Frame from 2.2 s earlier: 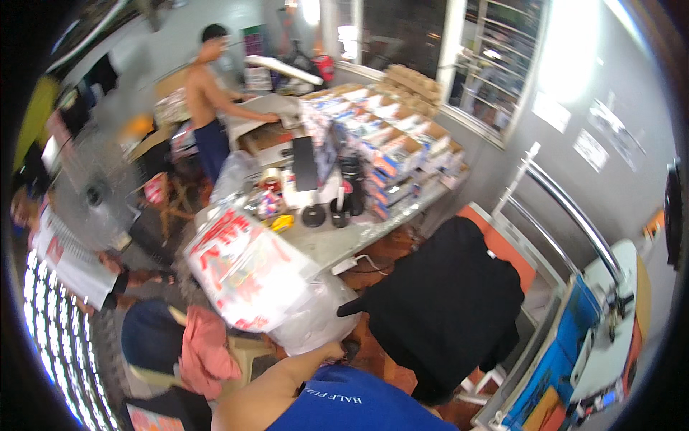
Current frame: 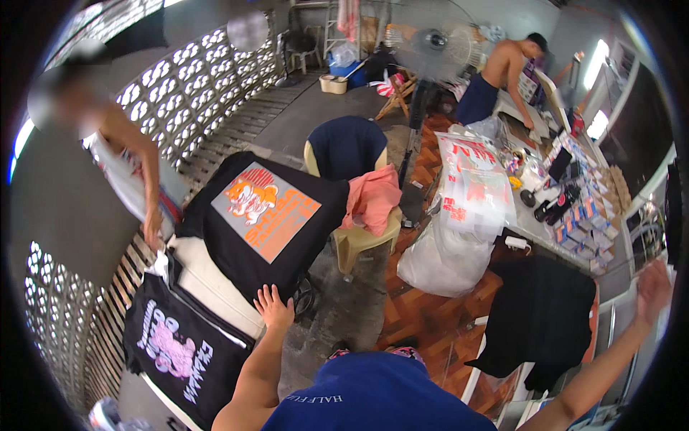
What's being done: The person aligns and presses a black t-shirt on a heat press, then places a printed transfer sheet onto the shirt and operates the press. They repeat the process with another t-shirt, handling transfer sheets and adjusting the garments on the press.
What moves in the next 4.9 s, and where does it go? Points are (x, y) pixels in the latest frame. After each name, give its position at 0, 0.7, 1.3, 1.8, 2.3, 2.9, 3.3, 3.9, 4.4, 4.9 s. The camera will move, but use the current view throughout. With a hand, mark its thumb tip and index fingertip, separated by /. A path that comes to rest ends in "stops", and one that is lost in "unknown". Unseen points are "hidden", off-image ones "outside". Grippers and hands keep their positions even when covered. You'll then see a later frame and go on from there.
plain black t-shirt: (538, 318) (538, 318) (538, 318) (541, 325) (535, 316) (556, 307) (575, 290) (599, 290) (549, 319) (554, 321)
left hand: (292, 302)/(272, 287) (466, 295)/(465, 292) (473, 259)/(469, 261) (565, 265)/(555, 277) (541, 247)/(540, 244) (580, 261)/(580, 258) (581, 233)/(586, 231) (603, 213)/(600, 210) (541, 260)/(529, 266) (551, 262)/(549, 264)
right hand: (638, 264)/(634, 258) (570, 288)/(570, 285) (562, 350)/(560, 355) (553, 376)/(539, 377) (531, 373)/(528, 381) (577, 354)/(575, 360) (585, 360)/(586, 366) (612, 373)/(609, 379) (536, 372)/(525, 371) (535, 375)/(527, 387)

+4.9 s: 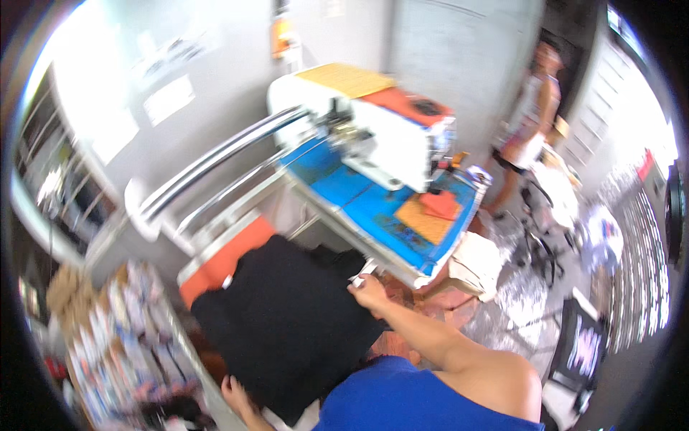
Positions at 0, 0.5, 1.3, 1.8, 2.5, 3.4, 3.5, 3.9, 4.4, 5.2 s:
plain black t-shirt: (285, 321) (293, 314) (293, 314) (293, 314) (293, 314) (293, 314) (293, 314) (293, 314) (283, 325) (294, 336)
left hand: (233, 377)/(233, 373) (238, 374)/(233, 373) (238, 379)/(240, 382) (241, 382)/(243, 386) (240, 383)/(244, 387) (244, 384)/(244, 386) (244, 383)/(242, 385) (239, 382)/(241, 382) (250, 382)/(245, 382) outside/(271, 427)
right hand: (352, 284)/(361, 275) (337, 300)/(342, 291) stops

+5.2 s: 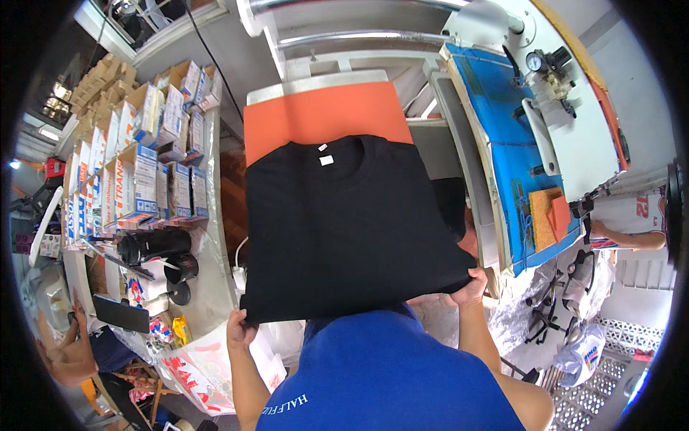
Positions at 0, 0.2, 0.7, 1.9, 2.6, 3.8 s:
left hand: (247, 311)/(253, 303) (259, 309)/(255, 308) (281, 171)/(275, 158) (396, 186)/(387, 153) (391, 186)/(386, 155) (486, 278)/(483, 275)
right hand: (468, 271)/(455, 251) (444, 279)/(445, 275) (377, 156)/(377, 151) (413, 158)/(427, 155) (430, 292)/(430, 292) (496, 368)/(492, 369)

